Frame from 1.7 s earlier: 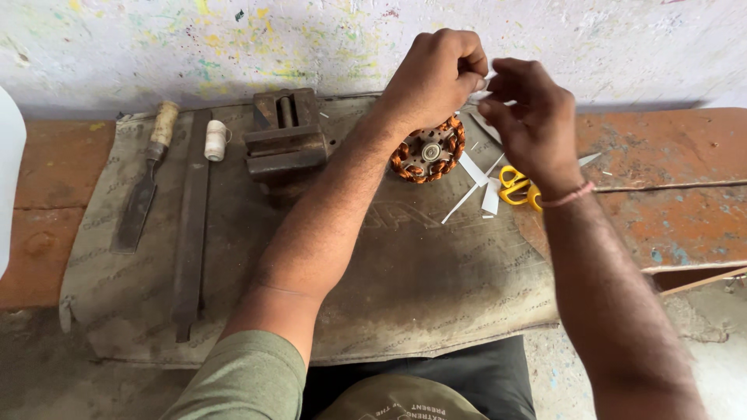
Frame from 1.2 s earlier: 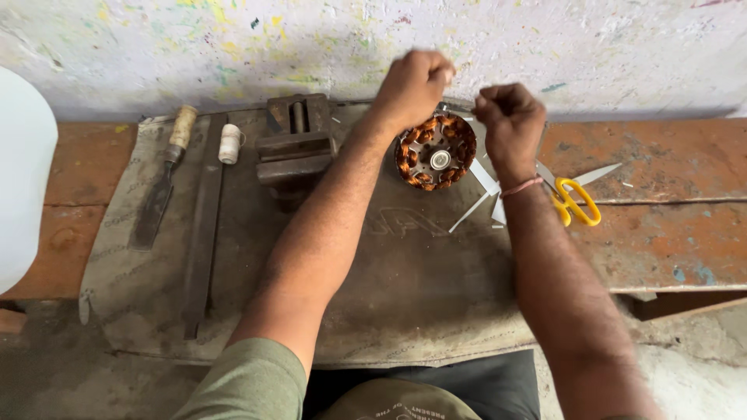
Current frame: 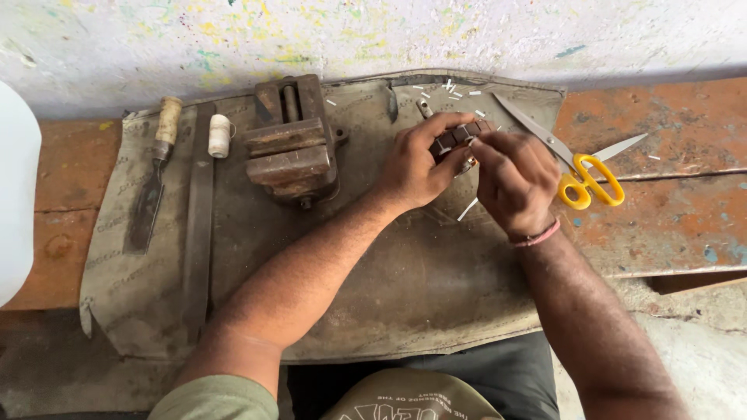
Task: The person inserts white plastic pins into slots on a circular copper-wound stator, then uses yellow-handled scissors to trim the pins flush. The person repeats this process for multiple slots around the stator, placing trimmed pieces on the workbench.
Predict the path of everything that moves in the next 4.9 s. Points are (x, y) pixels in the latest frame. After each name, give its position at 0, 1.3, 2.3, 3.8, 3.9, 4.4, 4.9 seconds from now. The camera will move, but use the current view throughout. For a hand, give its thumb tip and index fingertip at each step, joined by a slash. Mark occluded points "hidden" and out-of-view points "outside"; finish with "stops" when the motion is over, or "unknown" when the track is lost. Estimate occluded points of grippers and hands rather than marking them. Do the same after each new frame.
copper-wound circular stator: (459, 142) (462, 140) (459, 142) (457, 142) (456, 144) (444, 145) (443, 146)
left hand: (469, 151)/(469, 117) (464, 153)/(469, 121) (467, 155)/(469, 123) (465, 155)/(469, 124) (463, 156)/(467, 123) (451, 142)/(453, 111) (447, 136)/(451, 112)
right hand: (487, 143)/(480, 144) (480, 154)/(472, 147) (480, 151)/(481, 148) (482, 156)/(475, 150) (492, 144)/(494, 145) (489, 145)/(479, 129) (477, 149)/(468, 130)

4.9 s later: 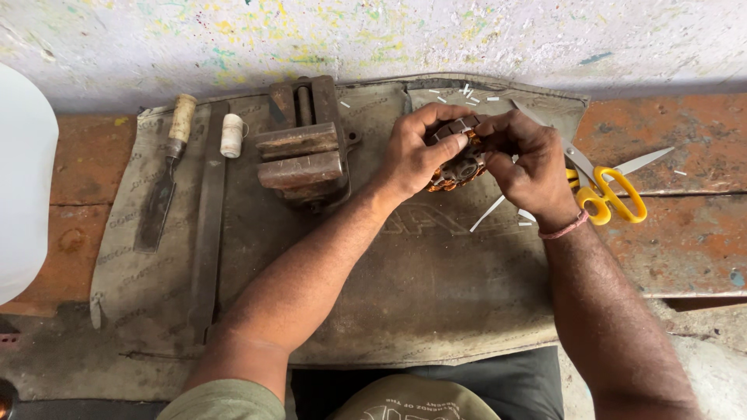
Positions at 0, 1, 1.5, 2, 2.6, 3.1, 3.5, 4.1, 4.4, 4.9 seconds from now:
copper-wound circular stator: (456, 152) (472, 149) (473, 151) (469, 151) stops
small white plastic pin: hidden (519, 117) (518, 120) (519, 125) (499, 136) (483, 144) stops
left hand: (461, 140)/(467, 115) (471, 149)/(476, 121) (469, 148)/(474, 121) (471, 149)/(476, 123) stops
right hand: (493, 154)/(484, 134) (530, 117)/(537, 114) (517, 123)/(527, 126) (518, 124)/(525, 121) (503, 131)/(513, 139) (494, 154)/(488, 147) (486, 154)/(483, 149) stops

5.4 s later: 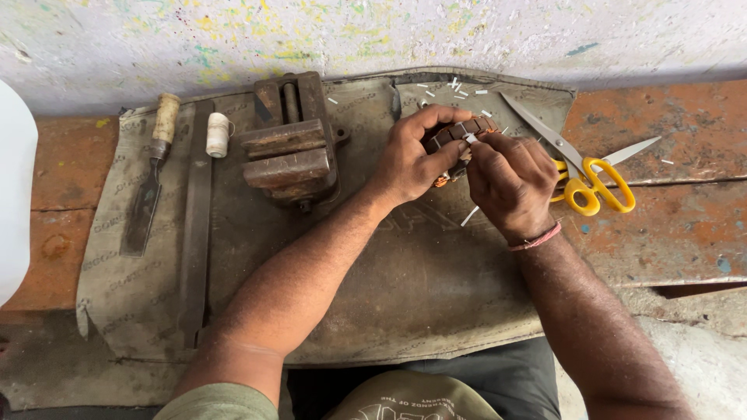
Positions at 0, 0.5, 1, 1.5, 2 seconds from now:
right hand: (475, 150)/(477, 148) (481, 134)/(482, 132) (477, 147)/(474, 140) (481, 150)/(471, 143) (478, 150)/(466, 140)

